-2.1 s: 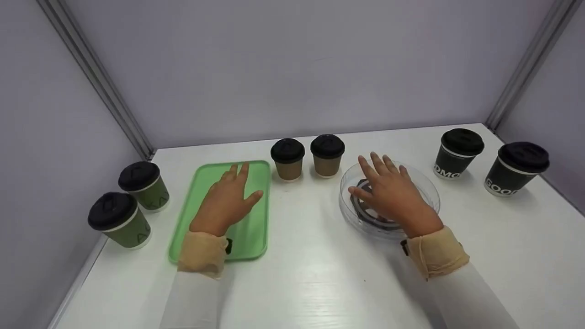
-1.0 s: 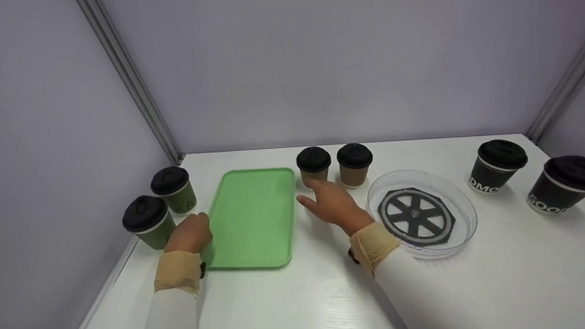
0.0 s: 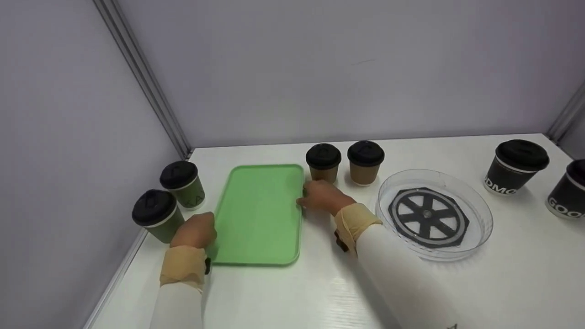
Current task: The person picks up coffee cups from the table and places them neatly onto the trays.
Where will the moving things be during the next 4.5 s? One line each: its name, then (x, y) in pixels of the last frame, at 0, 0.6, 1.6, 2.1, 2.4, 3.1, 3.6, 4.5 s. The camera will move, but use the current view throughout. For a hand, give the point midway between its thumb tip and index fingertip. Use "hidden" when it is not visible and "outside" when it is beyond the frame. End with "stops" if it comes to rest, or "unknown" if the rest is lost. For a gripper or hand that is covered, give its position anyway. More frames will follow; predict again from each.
green coffee cup with black lid: (159, 217) (159, 217) (159, 217) (159, 217) (159, 217) (159, 217) (158, 214) (150, 204)
left hand: (214, 229) (213, 229) (214, 232) (213, 214) (198, 187) (153, 190) (154, 202) (151, 197)

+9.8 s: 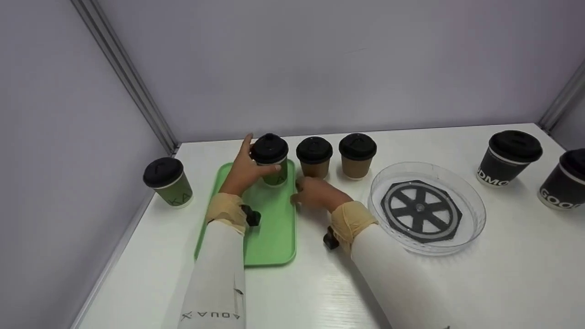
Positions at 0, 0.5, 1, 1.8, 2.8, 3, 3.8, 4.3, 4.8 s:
green coffee cup with black lid: (169, 182) (169, 182) (169, 182) (169, 182) (169, 182) (169, 182) (154, 183) stops
left hand: (267, 149) (256, 139) (237, 145) (202, 157) (157, 169) (148, 169) (156, 174) (158, 170) (164, 167)

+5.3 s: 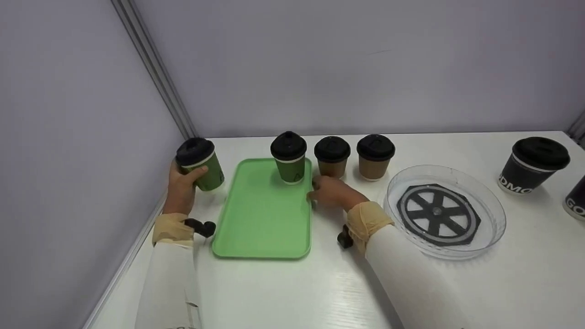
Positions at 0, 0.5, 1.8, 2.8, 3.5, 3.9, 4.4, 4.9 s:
green coffee cup with black lid: (201, 164) (220, 158) (243, 159) stops
left hand: (202, 157) (219, 151) (243, 153) (243, 157) (248, 153) (247, 155) (240, 154) (218, 157)

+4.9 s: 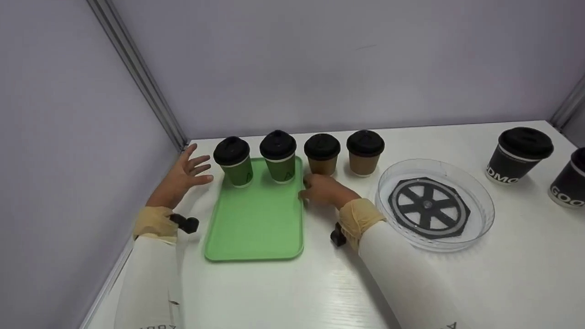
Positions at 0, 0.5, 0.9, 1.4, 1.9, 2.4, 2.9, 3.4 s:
left hand: (207, 159) (220, 180) (221, 192) (218, 200) (220, 203) (217, 208) stops
right hand: (302, 189) (303, 191) (303, 190) (302, 189) (303, 189) (301, 189) (309, 189) (348, 200)

